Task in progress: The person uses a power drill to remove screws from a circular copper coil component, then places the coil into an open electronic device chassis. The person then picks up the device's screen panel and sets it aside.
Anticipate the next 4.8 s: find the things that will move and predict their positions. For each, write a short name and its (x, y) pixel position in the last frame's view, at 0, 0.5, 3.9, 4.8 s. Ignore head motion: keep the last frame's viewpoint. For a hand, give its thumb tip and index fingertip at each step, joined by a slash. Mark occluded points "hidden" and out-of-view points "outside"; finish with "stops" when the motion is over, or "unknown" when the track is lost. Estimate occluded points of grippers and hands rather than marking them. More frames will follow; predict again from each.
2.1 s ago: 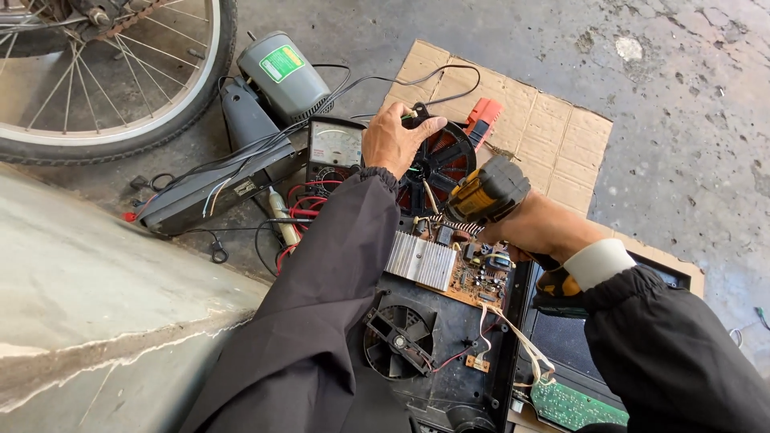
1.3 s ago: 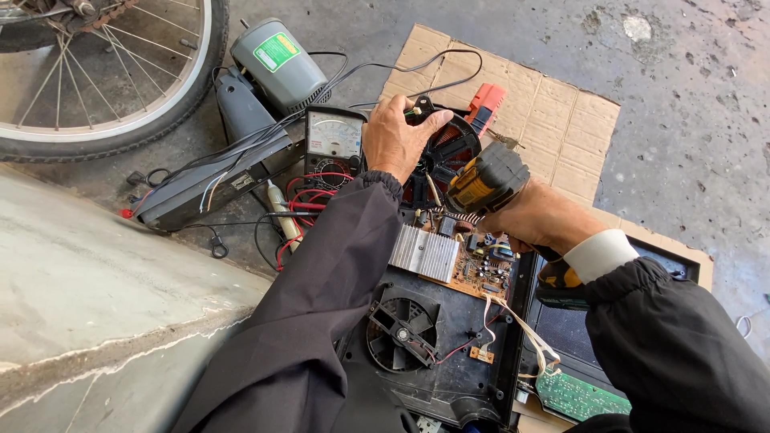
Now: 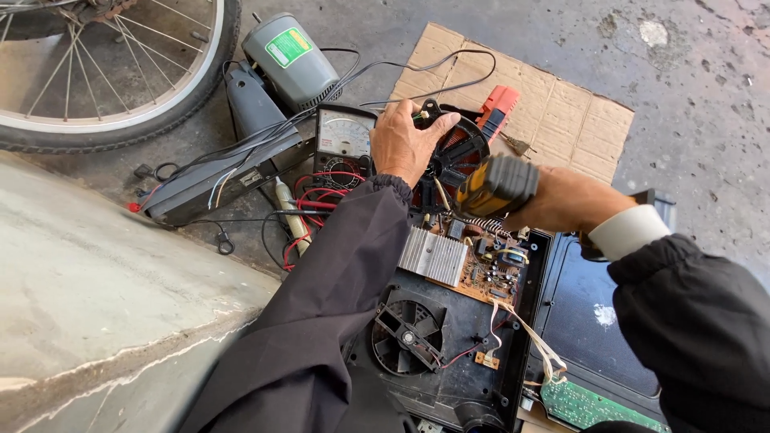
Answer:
round copper coil in black frame: (450, 147) (448, 151) (455, 180) (480, 204)
left hand: (456, 116)/(421, 116) (447, 115)/(415, 114) (429, 174)/(423, 154) (437, 218)/(461, 185)
right hand: (498, 226)/(505, 198) (521, 222)/(513, 189) outside (446, 206)/(446, 205)

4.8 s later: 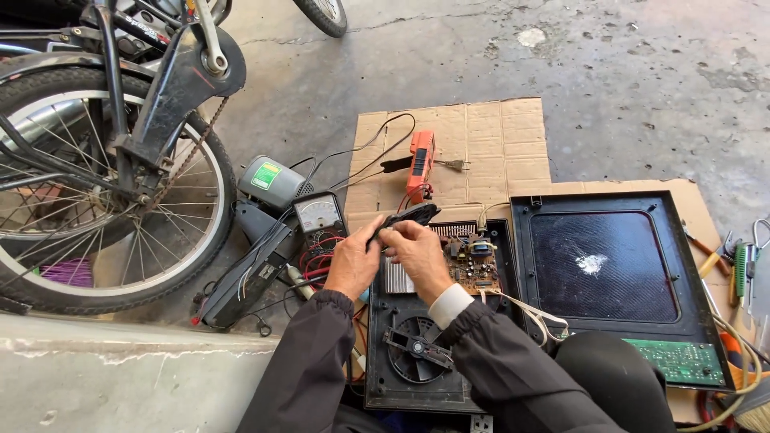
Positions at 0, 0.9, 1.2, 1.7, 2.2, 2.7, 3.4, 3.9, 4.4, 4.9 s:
round copper coil in black frame: (404, 220) (408, 232) (410, 233) (413, 233) (415, 234) (418, 232) (417, 232) (415, 232) (425, 231) (443, 237)
left hand: (377, 243)/(385, 213) (387, 247)/(396, 231) (388, 248)/(398, 233) (391, 249)/(402, 233) (393, 252)/(402, 235) (396, 253)/(404, 237) (396, 252)/(406, 235) (395, 252)/(405, 235) (406, 251)/(417, 236) (429, 260)/(434, 248)
right hand: (379, 232)/(384, 232) (482, 248)/(474, 245) (483, 245)/(475, 241) (465, 244)/(462, 243) (476, 267)/(467, 259) (486, 257)/(483, 254) (462, 282)/(461, 285) (452, 278)/(452, 282) (471, 267)/(467, 264) (480, 271)/(478, 268)

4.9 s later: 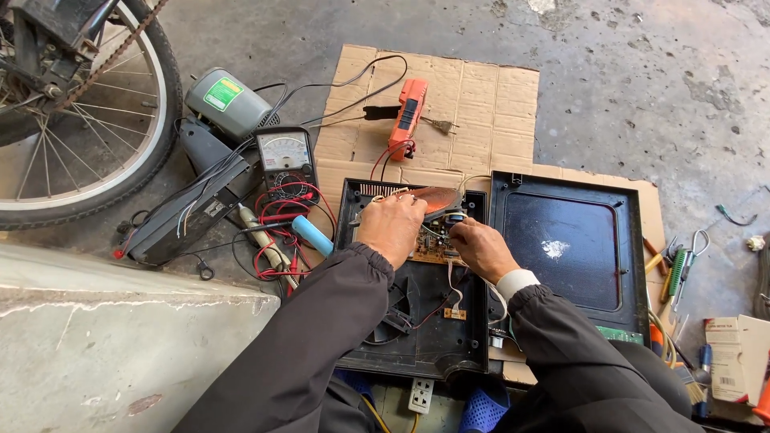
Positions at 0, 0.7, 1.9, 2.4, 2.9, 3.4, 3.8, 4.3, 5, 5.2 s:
round copper coil in black frame: (427, 201) (428, 201) (429, 205) (427, 207) (425, 203) (426, 203) (419, 201) (415, 194) (412, 188) (409, 188)
left hand: (408, 223)/(416, 211) (410, 224)/(417, 213) (410, 226)/(417, 210) (407, 227)/(412, 212) (410, 225)/(411, 211) (404, 223)/(411, 211) (398, 217)/(409, 199) (446, 250)/(446, 239) (436, 223)/(434, 217) (423, 221)/(423, 213)
right hand: (453, 241)/(451, 237) (448, 243)/(449, 238) (453, 244)/(449, 246) (454, 248)/(449, 245) (458, 248)/(456, 242) (475, 214)/(480, 189) (440, 191)/(437, 187) (441, 191)/(444, 187) (441, 181)/(444, 174) (441, 180)/(444, 174)

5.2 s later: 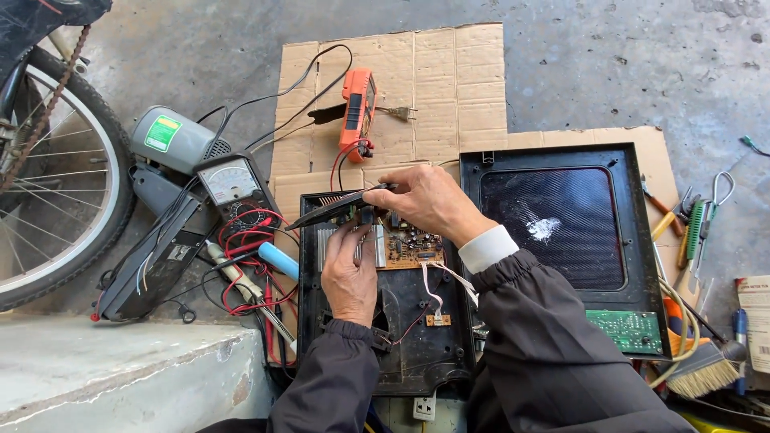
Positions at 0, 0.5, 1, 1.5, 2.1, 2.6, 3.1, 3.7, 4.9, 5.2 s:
round copper coil in black frame: (337, 208) (339, 201) (345, 202) (357, 203) (357, 201) (351, 198) (351, 196) (350, 194) (355, 202) (354, 204)
left hand: (370, 235)/(369, 226) (337, 216)/(322, 186) (335, 212)/(341, 199) (340, 216)/(347, 203) (341, 215)/(344, 204) (333, 212)/(338, 200) (331, 210)/(334, 197) (331, 209)/(333, 195) (339, 217)/(341, 206) (343, 219)/(343, 209)
right hand: (366, 195)/(379, 181) (359, 193)/(371, 179) (362, 181)/(380, 163) (432, 219)/(420, 201) (421, 218)/(415, 200) (407, 218)/(404, 217) (405, 211)/(399, 206) (403, 211)/(396, 209) (411, 236)/(415, 231) (419, 233)/(421, 227)

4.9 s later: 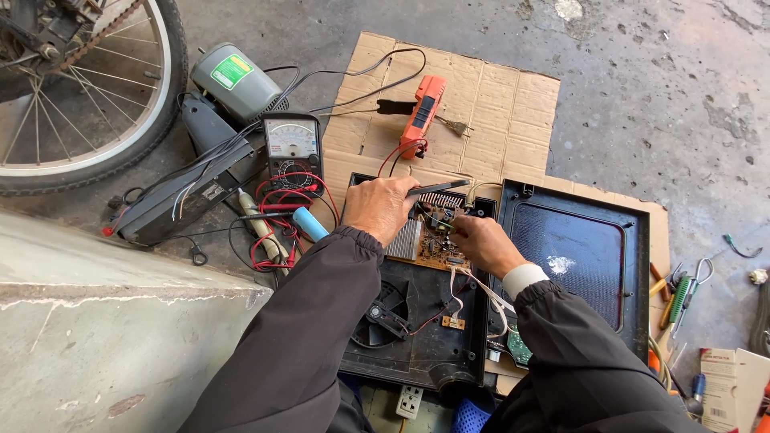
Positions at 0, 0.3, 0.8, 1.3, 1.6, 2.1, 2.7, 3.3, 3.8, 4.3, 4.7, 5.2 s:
round copper coil in black frame: (430, 189) (427, 191) (428, 198) (430, 197) (432, 201) (436, 204) (437, 205) (442, 203) (442, 205) (445, 205) (445, 208) (439, 209)
left hand: (411, 198)/(413, 189) (412, 201)/(414, 193) (417, 214)/(416, 203) (416, 212)/(415, 204) (419, 214)/(415, 207) (422, 219)/(419, 210) (424, 221)/(420, 209) (425, 217)/(422, 205) (425, 218)/(422, 207) (425, 218)/(422, 208) stops
right hand: (451, 238)/(454, 234) (455, 237)/(457, 232) (455, 243)/(456, 239) (454, 248)/(452, 243) (454, 249)/(451, 243) (456, 252)/(452, 246) (458, 251)/(454, 249) (457, 251)/(455, 246) (461, 251)/(453, 250) (461, 249)/(453, 245) (459, 248)/(455, 248) (462, 265)/(456, 252)

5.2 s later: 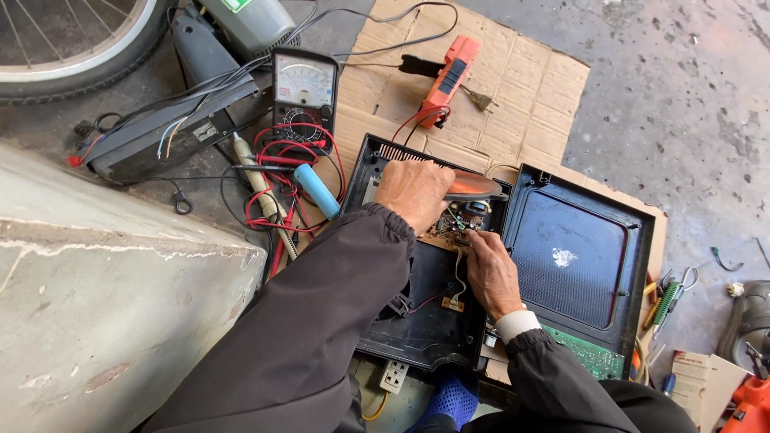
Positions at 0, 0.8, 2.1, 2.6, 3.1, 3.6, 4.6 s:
round copper coil in black frame: (463, 186) (460, 189) (435, 221) (421, 224) stops
left hand: (445, 197)/(440, 187) (441, 211)/(437, 191) (396, 230)/(390, 195) (379, 188)/(374, 190) (388, 185)/(375, 189) (392, 197)/(374, 185) (398, 203)/(379, 182)
right hand: (469, 248)/(464, 234) (467, 248)/(458, 236) (475, 248)/(469, 244) (443, 262)/(441, 265) (431, 263)/(433, 271) (433, 268)/(438, 294) (447, 277)/(440, 274)

